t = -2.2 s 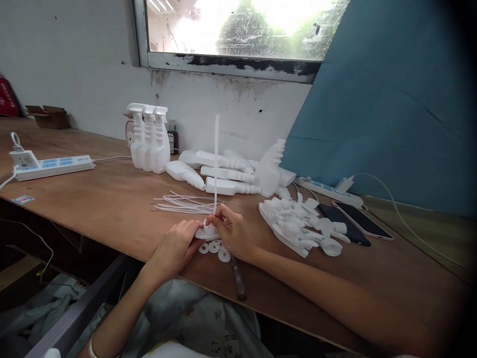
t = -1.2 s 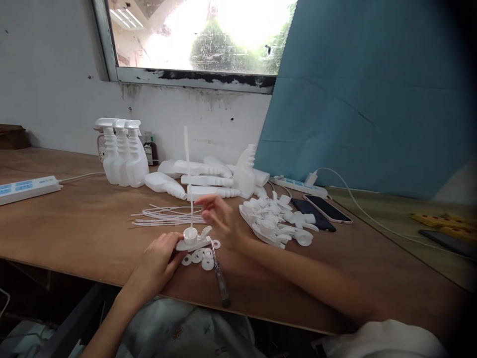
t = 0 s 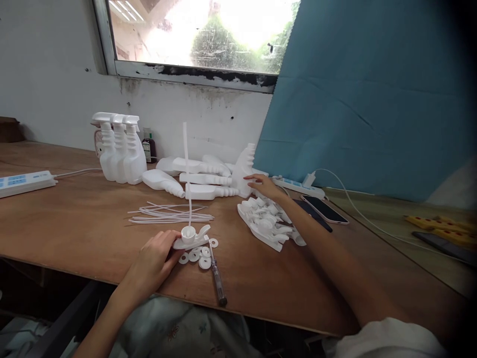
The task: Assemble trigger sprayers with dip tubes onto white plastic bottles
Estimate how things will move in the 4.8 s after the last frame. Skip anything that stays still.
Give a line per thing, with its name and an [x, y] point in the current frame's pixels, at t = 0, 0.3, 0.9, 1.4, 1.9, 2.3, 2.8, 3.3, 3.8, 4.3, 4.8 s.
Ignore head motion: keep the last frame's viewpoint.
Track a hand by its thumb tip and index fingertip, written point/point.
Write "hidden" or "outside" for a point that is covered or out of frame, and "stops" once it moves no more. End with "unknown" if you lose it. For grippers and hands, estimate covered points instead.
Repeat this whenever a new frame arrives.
white trigger sprayer with dip tube: [189, 240] [190, 239] [190, 239] [189, 239] [190, 239] [190, 239] [190, 239] [187, 231] [174, 199] [144, 169] [150, 170]
white plastic bottle: [243, 172] [243, 173] [250, 167] [287, 120] [270, 133] [308, 104] [328, 34] [334, 50] [276, 131] [207, 206] [197, 216]
left hand: [181, 248]/[182, 243] [182, 247]/[182, 244] [182, 248]/[182, 244] [178, 245]/[182, 241] [175, 245]/[181, 240] [174, 243]/[182, 239] [173, 243]/[183, 239] [170, 233]/[181, 227] [161, 199]/[167, 188] [148, 160]/[149, 149] [163, 171]/[166, 159]
right hand: [249, 183]/[244, 179] [248, 182]/[248, 173] [256, 174]/[267, 161] [274, 150]/[292, 128] [281, 145]/[279, 132] [315, 125]/[311, 106] [320, 76]/[305, 57] [334, 80]/[303, 74] [295, 156]/[275, 140] [238, 221]/[235, 200] [213, 230]/[215, 209]

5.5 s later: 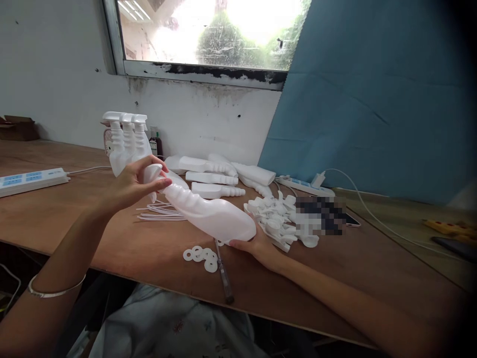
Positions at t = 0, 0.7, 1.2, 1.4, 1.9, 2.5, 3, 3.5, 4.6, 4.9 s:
white trigger sprayer with dip tube: [154, 176] [153, 182] [156, 183] [154, 182] [156, 185] [155, 187] [155, 187] [153, 188] stops
left hand: [172, 181]/[166, 176] [174, 191]/[172, 181] [174, 181]/[169, 182] [176, 188]/[173, 179] [175, 184]/[169, 182] [173, 184]/[168, 187] [174, 187]/[170, 182] [171, 199]/[173, 187] [171, 194]/[171, 181] [170, 198]/[175, 181]
right hand: [233, 241]/[235, 219] [233, 238]/[230, 219] [231, 235]/[231, 215] [232, 235]/[231, 213] [231, 235]/[231, 215] [230, 234]/[231, 212] [231, 233]/[231, 212] [233, 230]/[232, 211] [237, 224]/[232, 214] [237, 223]/[232, 215]

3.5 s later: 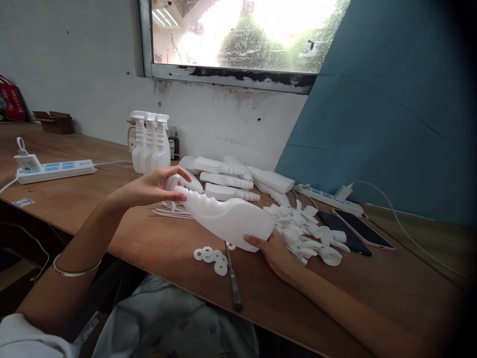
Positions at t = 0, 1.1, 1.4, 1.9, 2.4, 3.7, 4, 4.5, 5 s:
left hand: [189, 197]/[190, 185] [189, 192]/[188, 179] [188, 195]/[192, 179] [192, 184]/[191, 183] [195, 186]/[190, 183] [189, 197]/[190, 179] [190, 177]/[187, 178] stops
right hand: [246, 235]/[246, 216] [251, 229]/[246, 218] [252, 228]/[246, 219] [251, 230]/[247, 217] [252, 228]/[247, 217] stops

